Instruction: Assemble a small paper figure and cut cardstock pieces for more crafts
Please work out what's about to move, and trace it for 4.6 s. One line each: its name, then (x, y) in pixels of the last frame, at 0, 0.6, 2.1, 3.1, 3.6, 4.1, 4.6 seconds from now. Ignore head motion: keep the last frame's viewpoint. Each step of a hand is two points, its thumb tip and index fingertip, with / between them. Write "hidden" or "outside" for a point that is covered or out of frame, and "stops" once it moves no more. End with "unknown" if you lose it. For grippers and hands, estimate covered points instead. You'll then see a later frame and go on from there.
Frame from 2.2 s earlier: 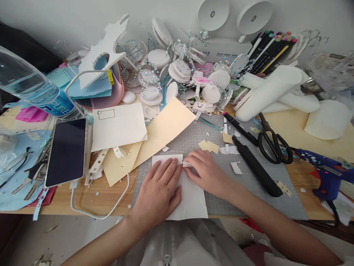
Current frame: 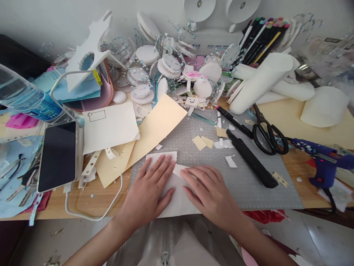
white paper sheet with notched corner: (175, 185) (176, 185) (176, 187) (176, 185) (176, 186) (174, 177) (175, 183)
left hand: (172, 188)/(177, 163) (172, 187)/(178, 163) (173, 188)/(182, 170) (175, 193)/(191, 177) (174, 188)/(179, 165) (177, 160)/(178, 163) (175, 161)/(176, 164)
right hand: (187, 184)/(180, 172) (190, 181)/(183, 180) (204, 178)/(196, 171) (194, 169)/(198, 172) (184, 185)/(184, 166) (182, 154)/(183, 157) (179, 162)/(185, 163)

